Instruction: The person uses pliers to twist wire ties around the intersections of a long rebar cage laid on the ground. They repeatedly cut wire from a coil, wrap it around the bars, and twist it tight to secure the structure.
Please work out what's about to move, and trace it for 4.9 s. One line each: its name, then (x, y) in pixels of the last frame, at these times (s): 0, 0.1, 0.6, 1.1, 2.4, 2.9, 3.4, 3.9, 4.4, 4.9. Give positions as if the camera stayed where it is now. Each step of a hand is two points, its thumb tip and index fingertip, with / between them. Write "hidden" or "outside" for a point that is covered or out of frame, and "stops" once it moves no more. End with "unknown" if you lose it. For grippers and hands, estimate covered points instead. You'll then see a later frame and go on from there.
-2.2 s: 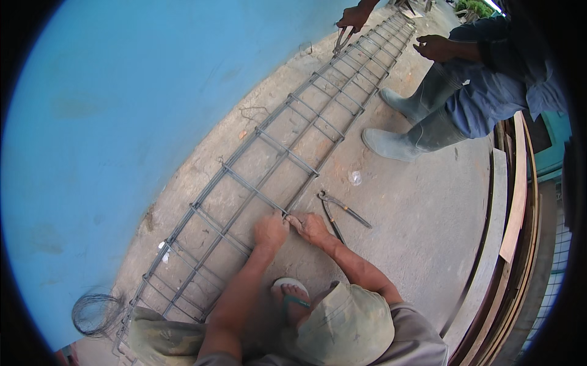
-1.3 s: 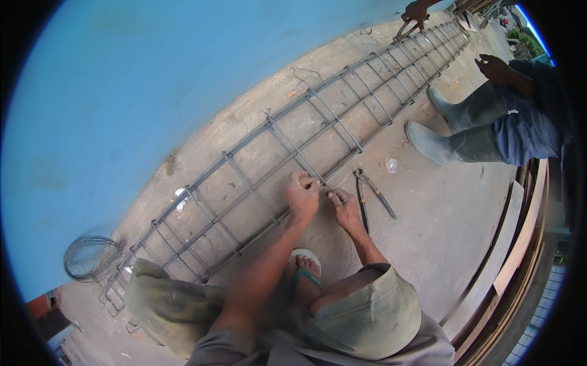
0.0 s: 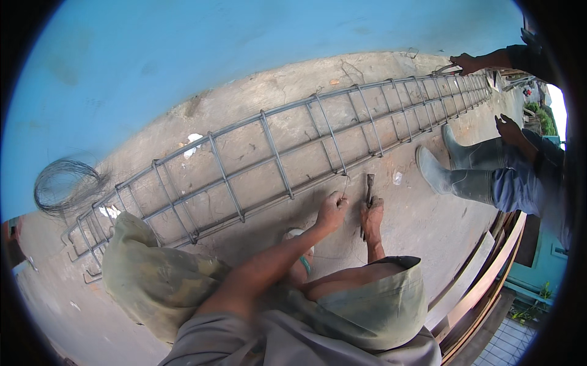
long-handled steel tie pliers: (369, 199) (371, 200) (377, 180) (359, 203) (364, 205) (365, 204) (359, 207) (361, 205) (361, 203) (356, 203)
length of thin tie wire: (344, 197) (344, 199) (355, 206) (341, 220) hidden hidden hidden hidden hidden hidden
left hand: (347, 202)/(344, 196) (345, 207)/(342, 195) (358, 229)/(352, 208) (342, 184)/(356, 194) (365, 183)/(363, 192) (371, 186)/(368, 193) (365, 182)/(370, 188) (366, 182)/(366, 193) (364, 179)/(365, 193) (358, 183)/(360, 193)
right hand: (365, 204)/(368, 202) (363, 205)/(364, 203) (376, 189)/(376, 182) (358, 199)/(356, 204) (429, 272)/(443, 238) (368, 235)/(378, 215) (361, 236)/(358, 241) (361, 233)/(372, 226) (359, 230)/(373, 217) (360, 235)/(368, 218)

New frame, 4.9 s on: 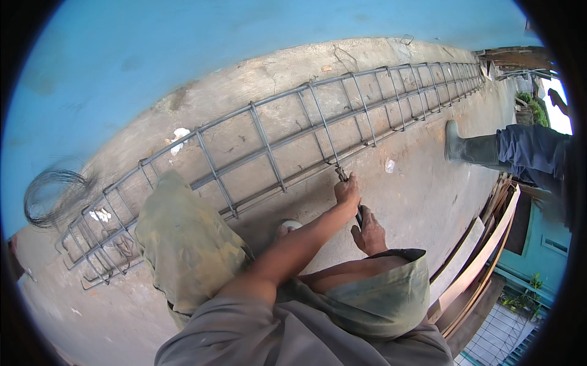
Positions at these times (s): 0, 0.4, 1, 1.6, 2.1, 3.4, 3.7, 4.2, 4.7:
long-handled steel tie pliers: (351, 193) (341, 196) (352, 203) (364, 200) (378, 183) (382, 171) stops
length of thin tie wire: hidden hidden (355, 177) (366, 190) (351, 156) (321, 125) (321, 123) (323, 134) (321, 132)
left hand: (354, 172)/(355, 183) (350, 174)/(347, 184) (359, 182)/(358, 173) (367, 194)/(368, 192) (351, 160)/(354, 170) (323, 118)/(317, 110) (327, 115)/(317, 118) (321, 141)/(320, 132) (324, 133)/(314, 128)
right hand: (355, 225)/(364, 208) (340, 228)/(339, 218) (341, 220)/(337, 215) (360, 200)/(350, 194) (397, 180)/(397, 178) (325, 133)/(321, 127) stops

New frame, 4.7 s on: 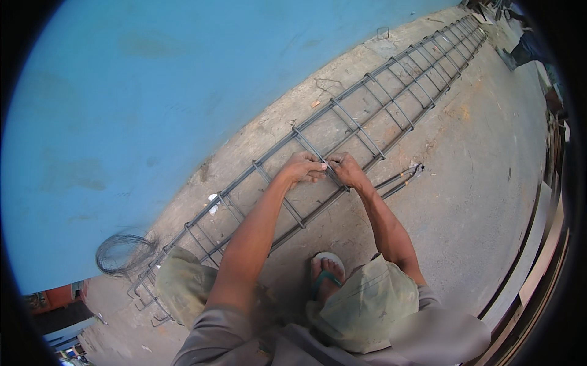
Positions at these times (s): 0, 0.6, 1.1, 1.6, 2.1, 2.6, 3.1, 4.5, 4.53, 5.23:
long-handled steel tie pliers: (399, 181) (399, 181) (399, 181) (399, 181) (399, 181) (399, 181) (399, 181) (358, 141) (357, 141) (361, 148)
length of thin tie wire: (327, 165) (320, 160) (315, 162) (321, 162) (327, 162) (329, 152) (334, 152) stops
left hand: (326, 165)/(320, 163) (316, 165)/(310, 158) (311, 161)/(311, 161) (295, 143)/(293, 139) (323, 171)/(315, 157) (328, 163)/(320, 155) (330, 159)/(324, 159) (331, 147)/(336, 160) (331, 147)/(336, 160) (333, 156)/(331, 157)
right hand: (329, 163)/(325, 162) (324, 156)/(330, 165) (318, 157)/(320, 166) (315, 154)/(317, 157) (327, 161)/(327, 157) (337, 152)/(336, 147) (388, 171)/(388, 175) (371, 143)/(365, 143) (370, 143)/(365, 142) (369, 151)/(371, 151)

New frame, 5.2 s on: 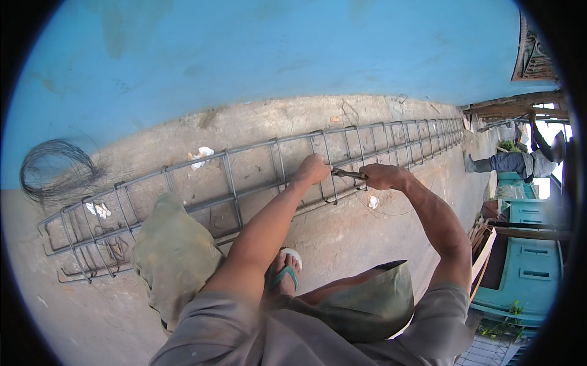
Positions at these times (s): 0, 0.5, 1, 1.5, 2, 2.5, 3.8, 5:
long-handled steel tie pliers: (359, 175) (372, 170) (370, 171) (375, 167) (375, 162) (379, 161) (352, 209) (364, 147)
length of thin tie wire: (331, 170) hidden hidden hidden hidden hidden hidden (290, 131)
left hand: (331, 169)/(326, 169) (359, 175)/(360, 166) (361, 176)/(363, 167) (369, 176)/(371, 164) (371, 174)/(371, 164) (373, 177)/(373, 171) (358, 204)/(349, 195) (290, 136)/(284, 141)
right hand: (369, 181)/(368, 181) (386, 164)/(397, 163) (384, 173)/(382, 163) (393, 167)/(390, 159) (390, 164)/(385, 153) (390, 170)/(389, 159) (335, 232)/(347, 220) (352, 159)/(347, 155)

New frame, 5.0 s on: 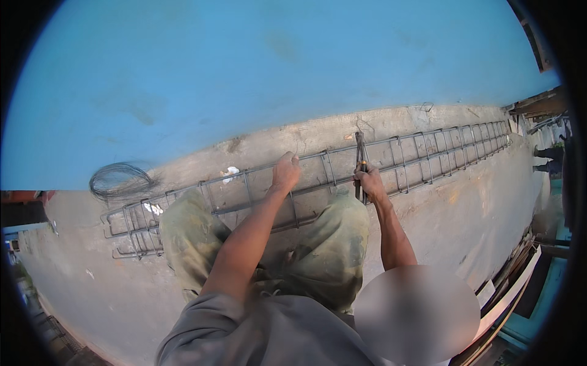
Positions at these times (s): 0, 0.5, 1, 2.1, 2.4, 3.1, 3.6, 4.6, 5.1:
long-handled steel tie pliers: (361, 165) (356, 140) (347, 133) (353, 132) (376, 129) (412, 125) (401, 141) (397, 159) (395, 168)
length of thin tie wire: (299, 152) (302, 146) (304, 146) (338, 143) (361, 137) (368, 122) (359, 134) (326, 111) (323, 181)
left hand: (298, 157)/(296, 160) (305, 155)/(303, 157) (309, 155)/(309, 157) (331, 145)/(333, 151) (360, 146)/(358, 148) (342, 129)/(342, 126) (326, 131)/(323, 130) (319, 126)/(314, 120) (286, 169)/(276, 171)
right hand: (358, 175)/(354, 171) (367, 148)/(362, 138) (359, 134)/(359, 130) (346, 141)/(350, 144) (366, 135)/(368, 132) (394, 117)/(400, 117) (390, 131)/(392, 141) (337, 121)/(335, 116) (333, 183)/(329, 182)

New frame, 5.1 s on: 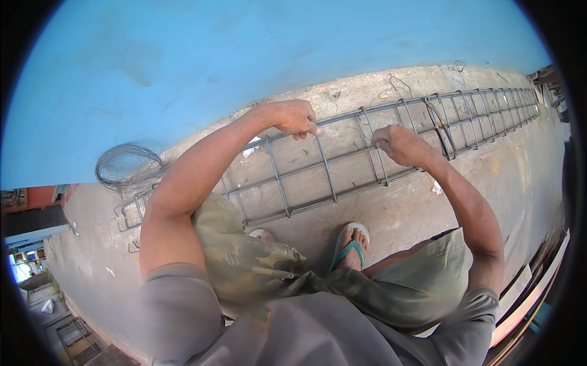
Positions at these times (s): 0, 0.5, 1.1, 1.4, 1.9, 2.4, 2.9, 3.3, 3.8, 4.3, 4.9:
long-handled steel tie pliers: (439, 126) (439, 126) (439, 126) (439, 126) (439, 126) (439, 126) (439, 126) (439, 126) (439, 126) (444, 129) (366, 143)
length of thin tie wire: (365, 142) (341, 182) (333, 167) (330, 168) (328, 172) (324, 168) (322, 166) (329, 170) (338, 164) (339, 168) (351, 160)
left hand: (319, 129)/(307, 132) (324, 162)/(318, 163) (340, 153)/(332, 161) (326, 173)/(324, 169) (324, 173)/(322, 168) (319, 171)/(315, 163) (315, 158)/(308, 146) (327, 171)/(311, 154) (331, 166)/(318, 151) (324, 162)/(323, 149) (338, 156)/(341, 152)
right hand: (378, 144)/(373, 143) (359, 188)/(353, 183) (335, 171)/(329, 170) (329, 167)/(329, 174) (330, 166)/(329, 174) (333, 179)/(329, 179) (332, 180)/(329, 179) (343, 182)/(342, 178) (347, 168)/(350, 169) (444, 143)/(451, 129) (397, 146)/(386, 142)

